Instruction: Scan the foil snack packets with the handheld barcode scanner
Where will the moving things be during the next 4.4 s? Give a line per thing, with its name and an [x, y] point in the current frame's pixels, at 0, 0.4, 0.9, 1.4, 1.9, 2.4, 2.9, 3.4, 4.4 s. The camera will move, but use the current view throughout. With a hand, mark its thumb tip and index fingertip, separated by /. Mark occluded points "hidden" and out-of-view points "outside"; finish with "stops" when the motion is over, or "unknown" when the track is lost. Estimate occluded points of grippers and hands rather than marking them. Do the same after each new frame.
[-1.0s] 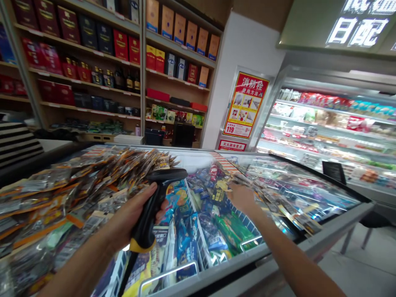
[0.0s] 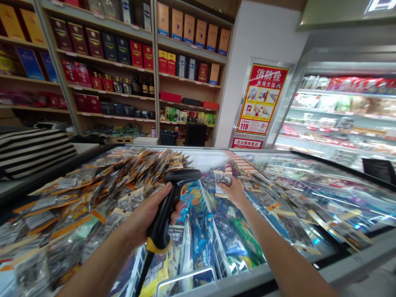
black and yellow barcode scanner: [168, 206] [173, 209] [172, 215] [175, 217] [171, 216] [150, 197] [157, 200] [169, 210] [170, 219]
clear snack packet with tan header: [222, 181] [226, 184] [221, 182] [222, 177] [222, 178] [188, 180] [195, 183] hidden hidden
clear snack packet with tan header: hidden hidden hidden hidden hidden hidden hidden [222, 184] [225, 175]
left hand: [174, 187]/[180, 200] [176, 189]/[185, 200] [179, 193]/[189, 203] [179, 200]/[189, 212] [178, 197]/[189, 206] [160, 181]/[161, 194] [166, 184]/[170, 201] [176, 193]/[179, 210] [178, 196]/[189, 207]
right hand: [220, 183]/[222, 178] [223, 184]/[223, 178] [222, 183]/[221, 177] [221, 182]/[220, 177] [224, 183]/[223, 174] [197, 176]/[205, 165] [217, 175]/[220, 174] [228, 185]/[232, 180] [226, 180]/[228, 178]

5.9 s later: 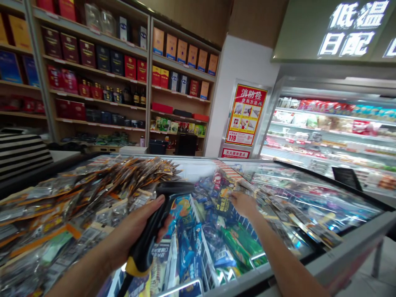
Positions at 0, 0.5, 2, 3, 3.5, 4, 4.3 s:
black and yellow barcode scanner: [155, 221] [154, 220] [159, 228] [156, 224] [162, 216] [174, 216] [171, 218]
foil snack packet with orange edges: [235, 192] [214, 197] [211, 183] [210, 184] [209, 185] [215, 183] [214, 184]
left hand: [165, 200]/[169, 216] [163, 198]/[168, 213] [167, 204]/[177, 218] [167, 202]/[177, 213] [172, 196]/[177, 210] [181, 197]/[188, 208] [178, 198]/[186, 209]
right hand: [234, 199]/[230, 199] [214, 192]/[221, 191] [211, 188]/[219, 171] [211, 188]/[219, 172] [211, 188]/[218, 172] [215, 187]/[222, 172] [215, 188]/[220, 173]

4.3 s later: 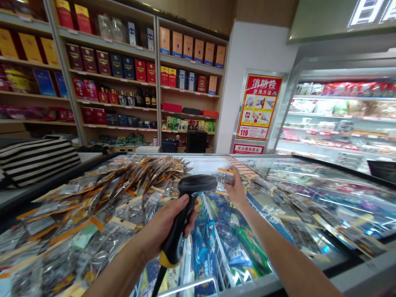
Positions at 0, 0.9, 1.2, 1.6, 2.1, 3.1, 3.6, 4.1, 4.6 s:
black and yellow barcode scanner: [182, 215] [172, 210] [173, 213] [173, 212] [172, 212] [173, 217] [174, 215] [174, 217] [169, 213]
foil snack packet with cream edges: hidden [252, 184] [247, 187] [244, 188] [227, 186] [225, 177] [224, 177] [223, 178] [226, 178]
left hand: [188, 196]/[197, 207] [181, 192]/[185, 212] [183, 194]/[187, 213] [180, 193]/[185, 211] [179, 192]/[184, 211] [181, 194]/[190, 209] [181, 193]/[191, 204] [180, 192]/[191, 204] [179, 194]/[180, 211]
right hand: [226, 184]/[231, 169] [248, 179]/[252, 174] [247, 185]/[246, 186] [241, 185]/[242, 183] [229, 183]/[229, 179] [226, 185]/[229, 179] [225, 186]/[228, 181] [222, 186]/[227, 183] [226, 186]/[231, 180]

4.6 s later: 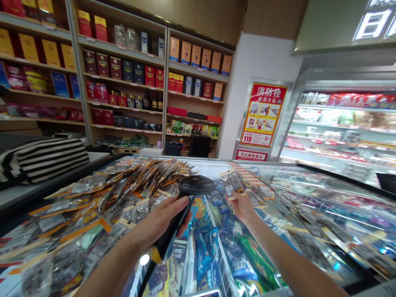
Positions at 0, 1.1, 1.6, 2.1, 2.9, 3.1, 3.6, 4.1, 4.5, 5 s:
black and yellow barcode scanner: [179, 217] [171, 214] [166, 213] [175, 213] [162, 208] [159, 205] [169, 213] [173, 219] stops
foil snack packet with cream edges: [232, 184] [230, 182] [224, 204] [231, 185] [205, 187] [199, 188] hidden hidden hidden hidden
small snack packet with cream edges: hidden hidden hidden hidden hidden hidden [253, 188] [236, 187] [225, 184] [227, 184]
left hand: [190, 197]/[190, 216] [180, 197]/[182, 210] [177, 195]/[186, 207] [185, 197]/[188, 211] [178, 192]/[177, 207] [175, 189]/[172, 205] [184, 195]/[182, 212] [188, 202]/[188, 217] stops
right hand: [232, 192]/[236, 187] [232, 191]/[235, 188] [233, 204]/[228, 190] [230, 192]/[232, 187] unknown

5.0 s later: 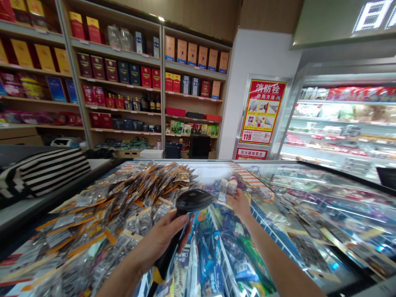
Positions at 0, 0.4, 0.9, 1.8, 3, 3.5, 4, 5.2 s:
black and yellow barcode scanner: [176, 231] [172, 220] [174, 221] [192, 223] [185, 229] [186, 230] [174, 223] [188, 234]
small snack packet with cream edges: [227, 191] [207, 191] [212, 192] hidden hidden hidden hidden hidden
left hand: [190, 216]/[190, 229] [186, 206]/[185, 221] [186, 206]/[186, 220] [199, 203]/[201, 220] [195, 209]/[197, 223] [196, 213]/[200, 224] [188, 204]/[187, 220] [202, 217]/[202, 235]
right hand: [228, 195]/[229, 189] [205, 188]/[209, 184] [251, 196]/[249, 195] [236, 189]/[233, 188] [239, 193]/[239, 188] [234, 194]/[235, 188] unknown

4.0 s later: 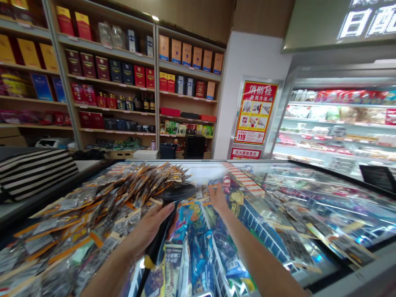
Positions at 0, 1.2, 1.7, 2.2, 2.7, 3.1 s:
black and yellow barcode scanner: [161, 224] [176, 234] stops
dark snack packet with tan header: hidden [240, 211] [231, 206] [227, 189] [224, 191] [223, 191]
left hand: [177, 204]/[176, 220] [191, 216]/[191, 234] [189, 216]/[190, 232] [186, 212]/[188, 225] [187, 215]/[189, 229] [183, 213]/[193, 223]

